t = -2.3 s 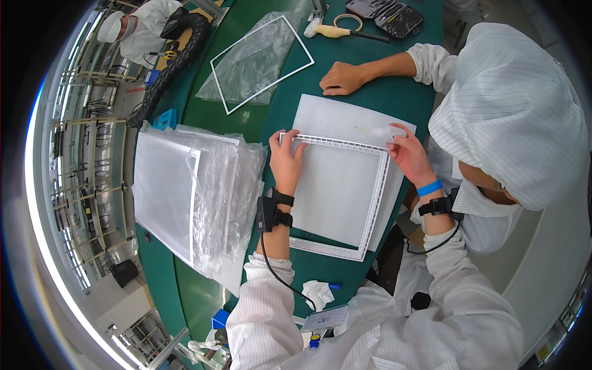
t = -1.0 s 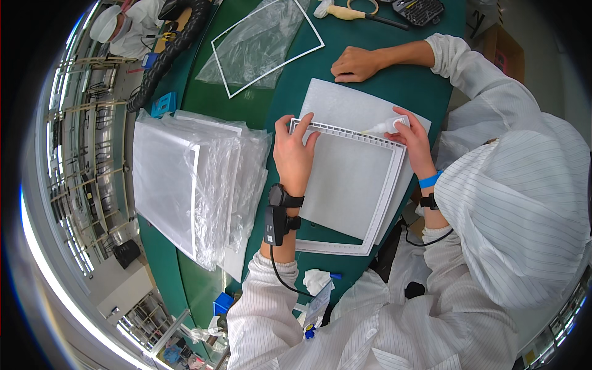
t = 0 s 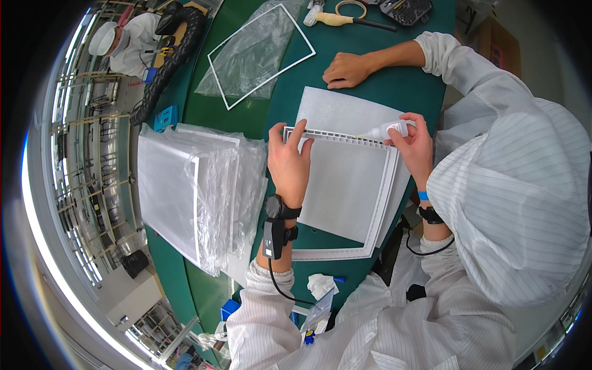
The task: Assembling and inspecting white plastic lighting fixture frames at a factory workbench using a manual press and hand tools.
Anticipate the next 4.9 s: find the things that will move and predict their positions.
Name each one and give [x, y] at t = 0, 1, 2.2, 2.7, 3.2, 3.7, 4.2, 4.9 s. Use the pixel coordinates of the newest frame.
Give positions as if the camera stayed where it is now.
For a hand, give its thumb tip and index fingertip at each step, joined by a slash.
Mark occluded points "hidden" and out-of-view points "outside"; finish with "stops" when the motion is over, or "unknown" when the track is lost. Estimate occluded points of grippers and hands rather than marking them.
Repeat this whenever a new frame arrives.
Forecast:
white plastic fixture frame: [335, 192] hidden [341, 210] [335, 208] [333, 196] [324, 191] stops
small white glue bottle: [392, 130] [385, 128] [397, 145] [408, 156] [396, 145] [384, 138] stops
white foam sheet: [350, 165] [350, 165] [352, 180] [345, 172] [338, 169] [332, 165] stops
right hand: [391, 132]/[400, 120] [384, 132]/[386, 108] [410, 145]/[400, 134] [419, 155]/[410, 145] [403, 143]/[399, 131] [391, 136]/[386, 124] [389, 137]/[387, 124] [381, 144]/[385, 120]

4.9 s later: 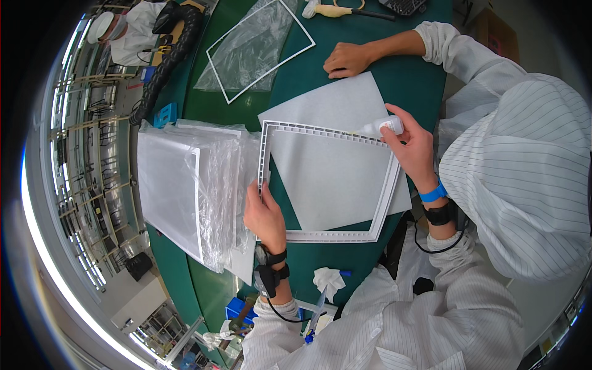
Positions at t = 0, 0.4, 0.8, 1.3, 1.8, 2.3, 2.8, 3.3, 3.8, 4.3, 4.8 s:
white plastic fixture frame: [327, 182] [327, 183] [327, 183] [328, 184] [328, 186] [329, 188] [339, 201] [335, 203] [326, 193] [339, 179] [320, 196]
small white glue bottle: [386, 127] [382, 129] [381, 129] [380, 132] [380, 131] [384, 134] [401, 140] [407, 144] [404, 135] [400, 102] [392, 117]
right hand: [384, 131]/[387, 108] [382, 133]/[383, 109] [381, 133]/[383, 108] [380, 135]/[382, 110] [380, 135]/[383, 111] [389, 133]/[386, 120] [413, 137]/[401, 127] [418, 143]/[408, 132] [415, 136]/[403, 124] [403, 106]/[389, 101] [403, 115]/[394, 110]

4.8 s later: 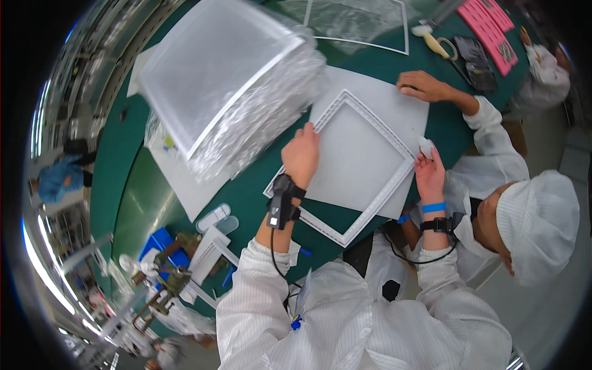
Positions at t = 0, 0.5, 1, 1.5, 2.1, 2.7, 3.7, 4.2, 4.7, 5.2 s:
white plastic fixture frame: [342, 166] [352, 166] [351, 164] [345, 161] [391, 137] stops
small white glue bottle: [425, 146] [423, 149] [451, 96] [451, 96] [451, 96] [451, 96] [451, 96] [451, 96] [451, 96] hidden
left hand: [319, 134]/[311, 131] [317, 133]/[309, 126] [315, 129]/[307, 120] [329, 160]/[319, 141] [306, 297]/[310, 291] unknown
right hand: [434, 150]/[428, 142] [433, 156]/[428, 146] [446, 130]/[440, 119] [398, 193]/[389, 181] [355, 267]/[351, 265] [371, 186]/[366, 180] [311, 265]/[308, 258] [335, 285]/[335, 278] [348, 294]/[349, 287] [351, 297]/[353, 291]

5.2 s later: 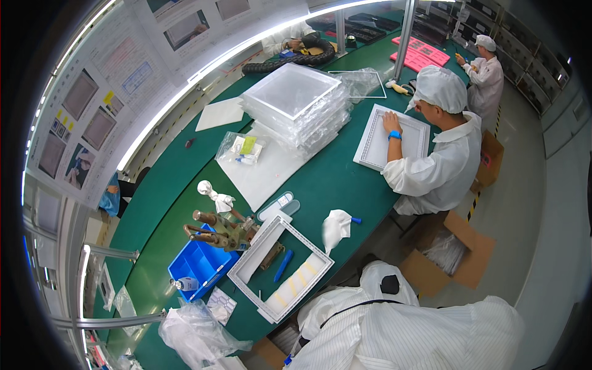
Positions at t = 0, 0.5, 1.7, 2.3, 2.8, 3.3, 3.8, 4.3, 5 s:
right hand: [401, 263]/[400, 260] [400, 289]/[400, 287] [332, 297]/[324, 293] [320, 271]/[316, 266] [362, 250]/[360, 250] [341, 233]/[338, 233] [296, 215]/[293, 208] [307, 235]/[294, 207] [301, 218]/[295, 211]

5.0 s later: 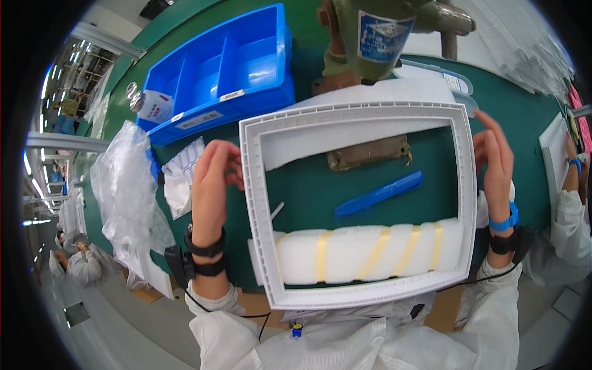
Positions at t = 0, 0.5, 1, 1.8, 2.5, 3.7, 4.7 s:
blue pen-shaped tool: [379, 194] [354, 195] [532, 248] [412, 318] [374, 342] [391, 303] [381, 292]
thin silver rod: [278, 210] hidden hidden hidden [366, 275] [362, 302] [361, 296]
left hand: [218, 144]/[232, 143] [272, 207]/[262, 191] [201, 184]/[202, 181] [370, 295]/[364, 295] [376, 289]/[373, 286] [363, 302]/[367, 296] [361, 297]/[365, 290]
right hand: [479, 138]/[471, 118] [373, 196]/[363, 179] [537, 244]/[533, 224] [400, 324]/[393, 313] [361, 337]/[352, 318] [394, 307]/[391, 297] [377, 299]/[382, 293]

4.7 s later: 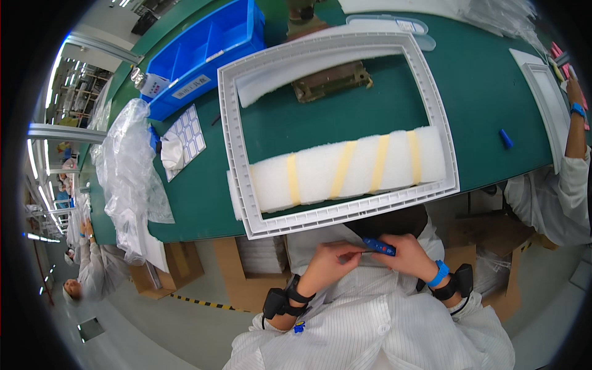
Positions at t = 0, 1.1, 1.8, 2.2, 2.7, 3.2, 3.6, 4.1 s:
blue pen-shaped tool: [378, 246] [366, 248] [512, 212] [446, 46] [373, 86] [338, 92] [332, 90] [331, 91]
thin silver rod: [356, 251] [352, 256] [496, 223] [428, 33] [364, 100] [326, 100] [319, 97] [319, 97]
left hand: [358, 255]/[362, 248] [347, 253]/[346, 257] [277, 175]/[287, 174] [297, 41]/[292, 39] [306, 43]/[305, 43] stops
right hand: [376, 256]/[381, 251] [365, 261]/[367, 253] [491, 237]/[490, 221] [433, 28]/[426, 28] [352, 68]/[351, 86] [325, 68]/[320, 90] [317, 67]/[313, 86] [315, 66]/[312, 85]

